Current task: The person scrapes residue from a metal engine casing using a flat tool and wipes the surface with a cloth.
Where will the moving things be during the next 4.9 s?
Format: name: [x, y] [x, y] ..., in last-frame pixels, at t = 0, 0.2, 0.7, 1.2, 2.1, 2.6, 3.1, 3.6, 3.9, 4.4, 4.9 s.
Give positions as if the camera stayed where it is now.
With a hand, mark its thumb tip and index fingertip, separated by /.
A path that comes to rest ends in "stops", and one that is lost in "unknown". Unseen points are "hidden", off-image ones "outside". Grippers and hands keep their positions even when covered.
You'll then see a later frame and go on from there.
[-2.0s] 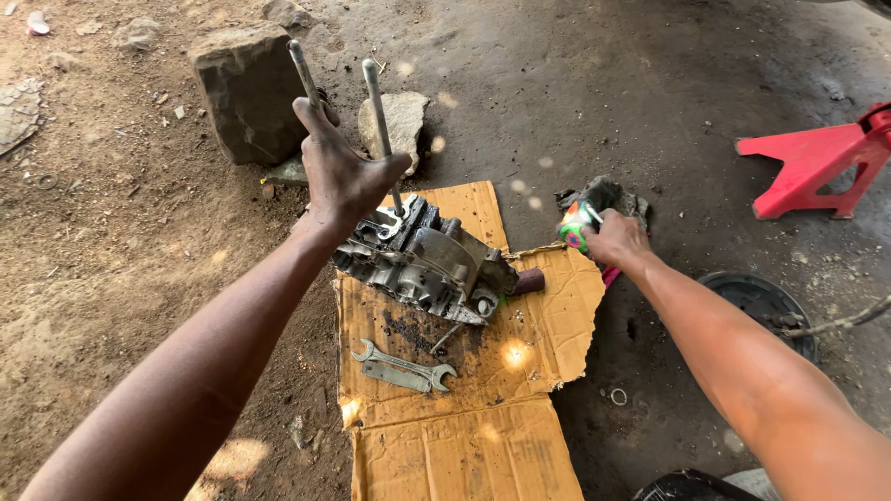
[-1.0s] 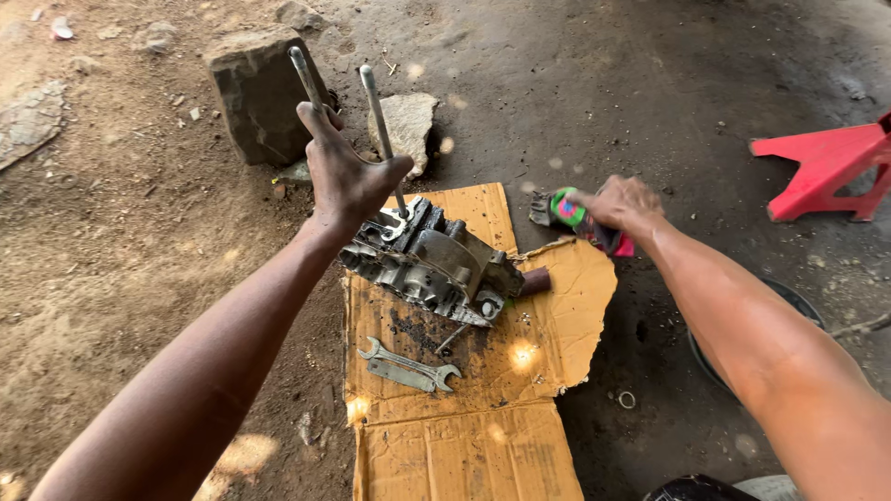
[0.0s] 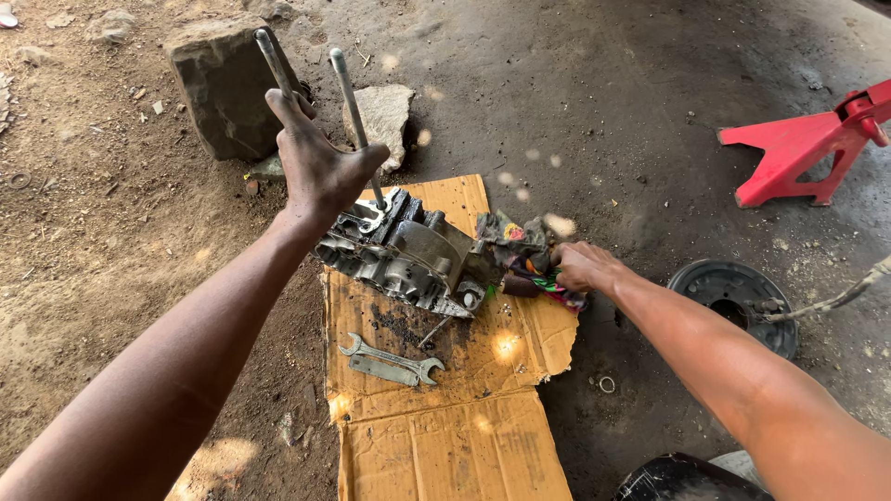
multicoloured cloth rag: [529, 257] [527, 257] [525, 255] [536, 235] [416, 245] [418, 236] [445, 182] [430, 197] [439, 163] [431, 207] [461, 169]
left hand: [372, 141]/[299, 103] [369, 142]/[300, 98] [369, 145]/[303, 103] [374, 141]/[310, 103] [396, 143]/[309, 93] [393, 149]/[330, 108] [403, 143]/[329, 107] [397, 150]/[298, 71] [406, 146]/[339, 101] [414, 153]/[353, 110] [409, 149]/[348, 111]
right hand: [567, 280]/[552, 262] [553, 277]/[554, 263] [551, 269]/[564, 273] [537, 212]/[546, 219] [388, 249]/[381, 250] [422, 232]/[401, 235] [451, 191]/[441, 186] [433, 215]/[424, 205] [446, 194]/[458, 193] [434, 245]/[404, 260] [461, 188]/[451, 190]

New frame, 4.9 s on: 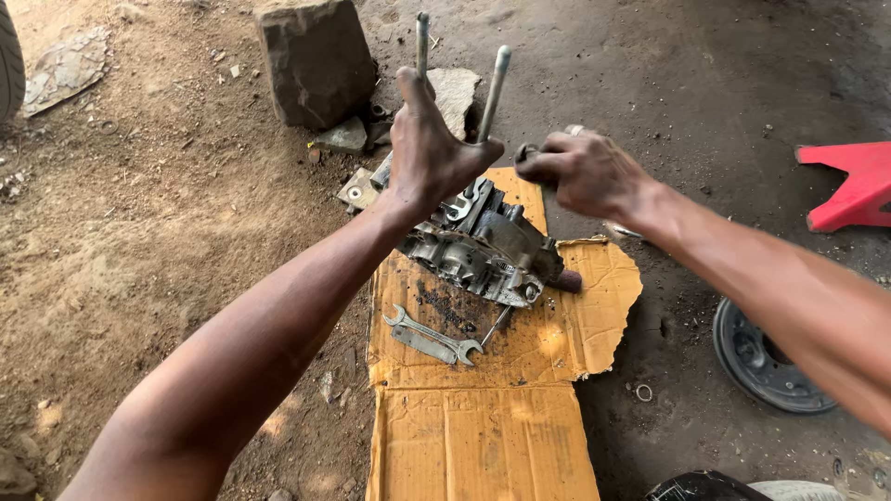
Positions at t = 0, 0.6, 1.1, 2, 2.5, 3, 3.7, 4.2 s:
multicoloured cloth rag: [530, 159] [489, 215] [495, 209] [501, 204] [508, 200] [495, 231] [509, 209] [513, 190]
left hand: [485, 131]/[432, 87] [492, 137]/[446, 87] [494, 138]/[448, 84] [491, 127]/[425, 76] [499, 120]/[445, 80] [494, 130]/[436, 84] [493, 131]/[428, 82] [491, 123]/[425, 77]
right hand: [528, 178]/[517, 178] [494, 226]/[482, 223] [463, 243]/[464, 231] [484, 218]/[488, 200] [523, 187]/[517, 176] [500, 234]/[502, 196] [501, 211]/[495, 184] [497, 185]/[493, 159]

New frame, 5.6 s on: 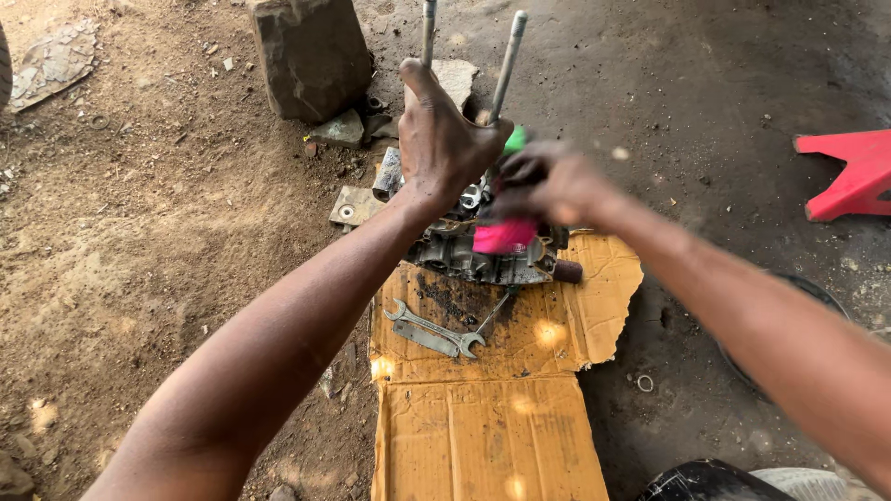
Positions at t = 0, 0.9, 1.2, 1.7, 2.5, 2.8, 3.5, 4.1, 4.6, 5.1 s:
multicoloured cloth rag: [510, 202] [516, 150] [504, 185] [498, 174] [521, 181] [505, 197] [582, 241] [582, 249] stops
flat metal scraper blade: [425, 338] [425, 338] [425, 338] [425, 338] [425, 338] [425, 338] [425, 338] [425, 338] [438, 339] [625, 192]
left hand: [494, 120]/[425, 74] [485, 122]/[419, 78] [490, 125]/[428, 79] [487, 127]/[430, 80] [489, 129]/[430, 80] [486, 128]/[429, 79] [487, 125]/[429, 78] [475, 126]/[424, 78] [479, 125]/[426, 77] [479, 118]/[423, 68]
right hand: [500, 203]/[504, 169] [517, 146]/[499, 155] [501, 184]/[480, 187] [491, 200]/[481, 202] [528, 162]/[517, 157] [492, 185]/[477, 194] [599, 216]/[585, 222] [418, 312]/[390, 316] [428, 329]/[420, 329] [641, 185]/[628, 184]

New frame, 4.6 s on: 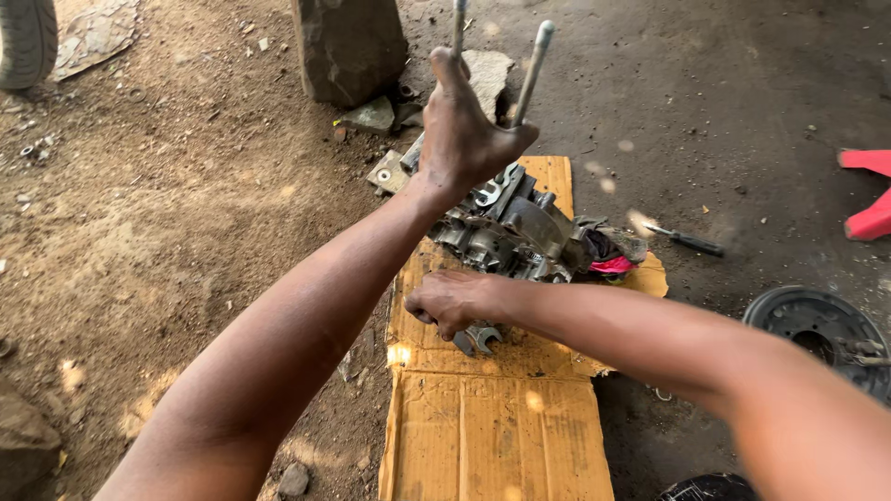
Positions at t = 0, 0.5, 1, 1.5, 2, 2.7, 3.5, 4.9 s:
multicoloured cloth rag: [607, 250] [607, 250] [602, 256] [606, 287] [618, 299] [608, 298] stops
flat metal scraper blade: [457, 333] [659, 197] hidden hidden hidden [634, 293] [620, 210] [563, 121]
green-handled screwdriver: [519, 301] [519, 301] [519, 301] [542, 295] stops
left hand: [515, 121]/[465, 69] [515, 113]/[463, 60] [517, 105]/[459, 60] [505, 104]/[453, 56] [507, 108]/[455, 61] [510, 105]/[458, 55] [511, 118]/[463, 73] [530, 137]/[470, 90]
right hand: [446, 323]/[438, 322] [675, 192]/[661, 189] [628, 293]/[616, 286] [615, 287]/[615, 272] [633, 297]/[626, 295] [634, 274]/[625, 271] [611, 228]/[617, 219] [535, 150]/[544, 163]

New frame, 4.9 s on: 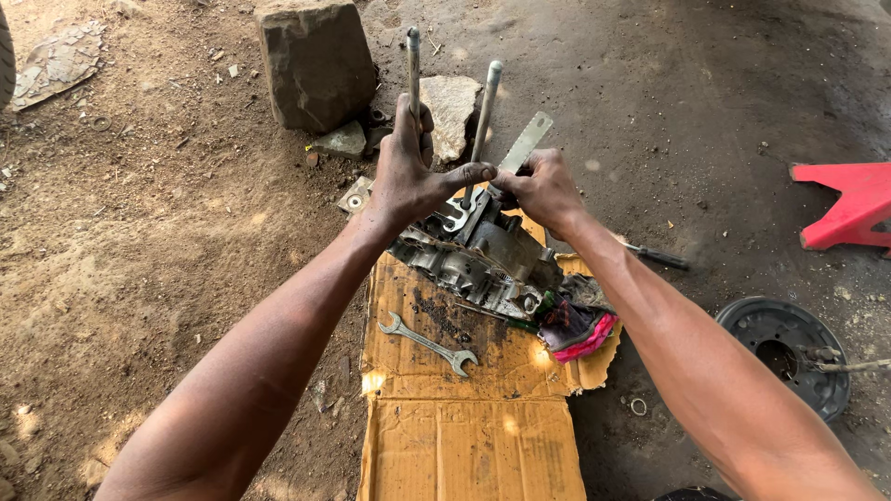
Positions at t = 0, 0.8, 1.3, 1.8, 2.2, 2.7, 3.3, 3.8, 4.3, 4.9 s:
left hand: [487, 170]/[428, 125] [492, 170]/[430, 122] [493, 170]/[429, 122] [492, 169]/[428, 125] [493, 171]/[433, 97] [490, 170]/[429, 121] stops
right hand: [496, 178]/[506, 190] [494, 179]/[506, 193] [493, 182]/[520, 200] [501, 179]/[526, 199] [484, 177]/[509, 194] [498, 174]/[527, 192] [488, 175]/[500, 185] [489, 176]/[489, 183] [491, 180]/[516, 199] [502, 170]/[505, 185]

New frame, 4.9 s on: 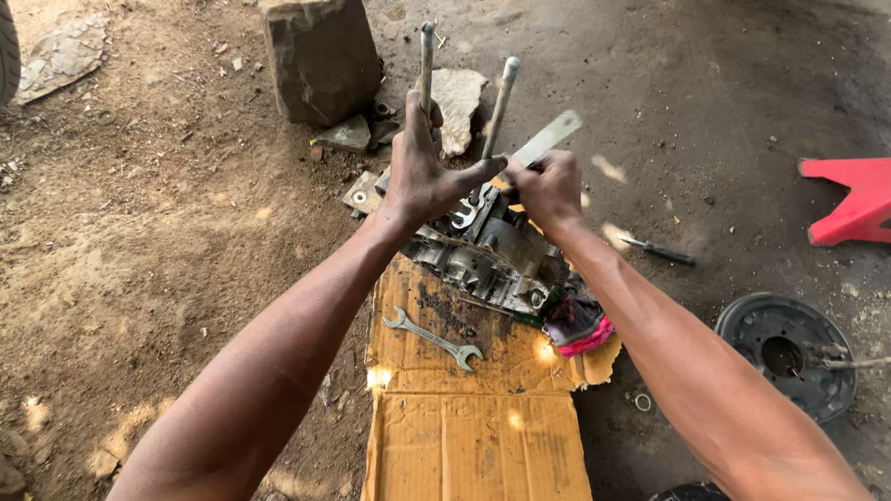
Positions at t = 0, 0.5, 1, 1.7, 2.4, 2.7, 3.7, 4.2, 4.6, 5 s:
flat metal scraper blade: [540, 145] [517, 136] [525, 150] [519, 150] [502, 159] [497, 173] [514, 154] [496, 165] [506, 149] [517, 156]
left hand: [498, 160]/[437, 108] [496, 161]/[433, 112] [495, 161]/[434, 114] [495, 156]/[432, 111] [490, 155]/[430, 101] [493, 153]/[430, 104] [496, 153]/[432, 112] [492, 150]/[430, 108] [494, 150]/[431, 104] [486, 138]/[424, 105]
right hand: [510, 165]/[513, 180] [501, 172]/[503, 172] [510, 170]/[513, 174] [502, 168]/[511, 186] [491, 181]/[494, 186] [480, 200]/[485, 200] [488, 189]/[487, 192] [478, 191]/[487, 198] [476, 199]/[479, 196] [489, 188]/[493, 194]

